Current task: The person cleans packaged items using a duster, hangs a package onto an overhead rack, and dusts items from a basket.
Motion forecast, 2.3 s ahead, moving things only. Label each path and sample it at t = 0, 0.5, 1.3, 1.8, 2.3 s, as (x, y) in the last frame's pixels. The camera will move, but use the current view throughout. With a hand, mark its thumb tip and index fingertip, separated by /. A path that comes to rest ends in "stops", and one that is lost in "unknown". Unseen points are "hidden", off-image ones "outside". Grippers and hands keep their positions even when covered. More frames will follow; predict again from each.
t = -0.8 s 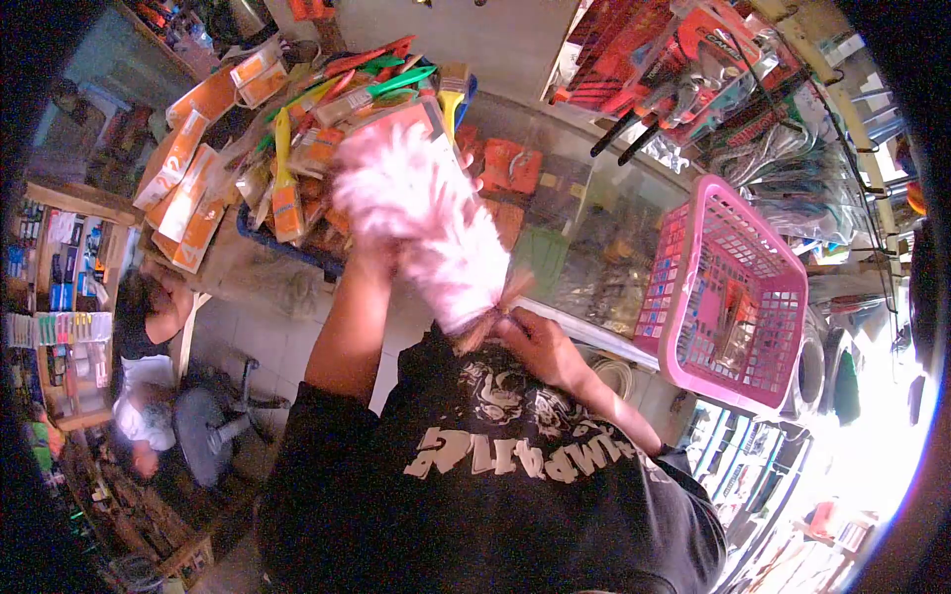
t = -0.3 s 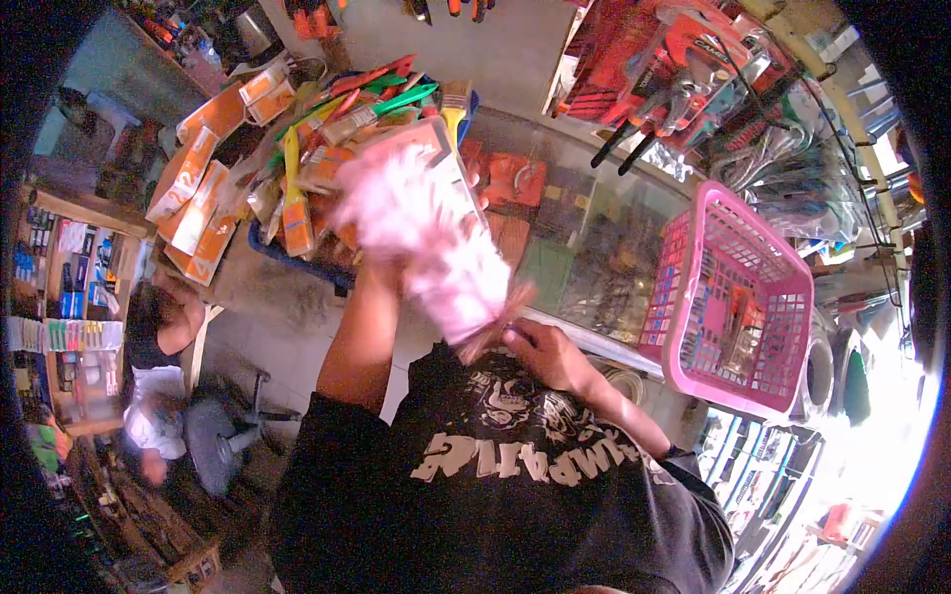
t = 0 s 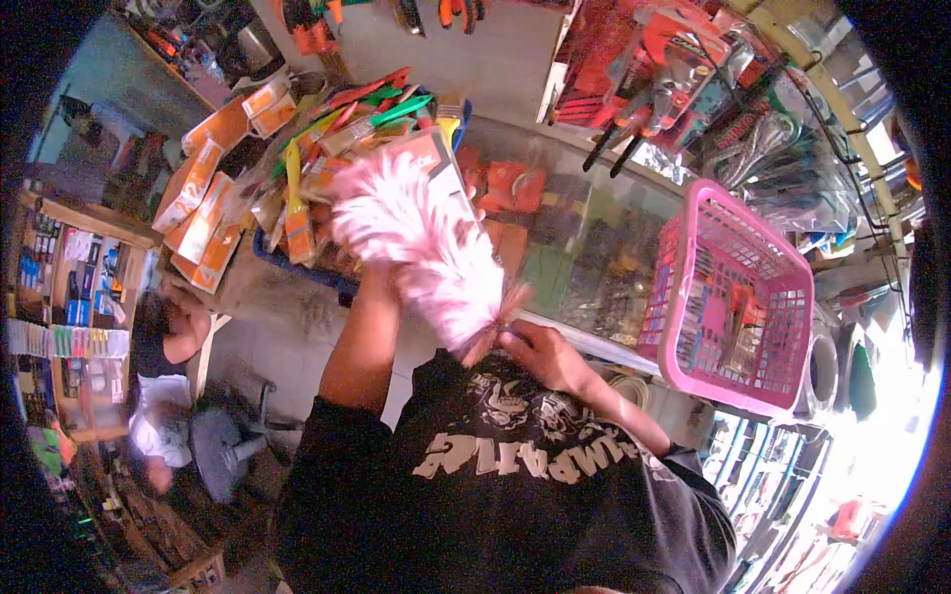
pink feather duster: (422, 247) (522, 234) (553, 255) (578, 263) (575, 263)
flat package with red label: (425, 181) (465, 211) (529, 247) (530, 263) (562, 267)
left hand: (381, 183)/(450, 174) (417, 193)/(501, 172) (502, 223)/(567, 207) (488, 237)/(549, 214) (539, 231)/(605, 225)
right hand: (509, 333)/(512, 330) (563, 348)/(554, 350) (596, 369)/(585, 360) (609, 376)/(597, 373) (613, 374)/(601, 373)

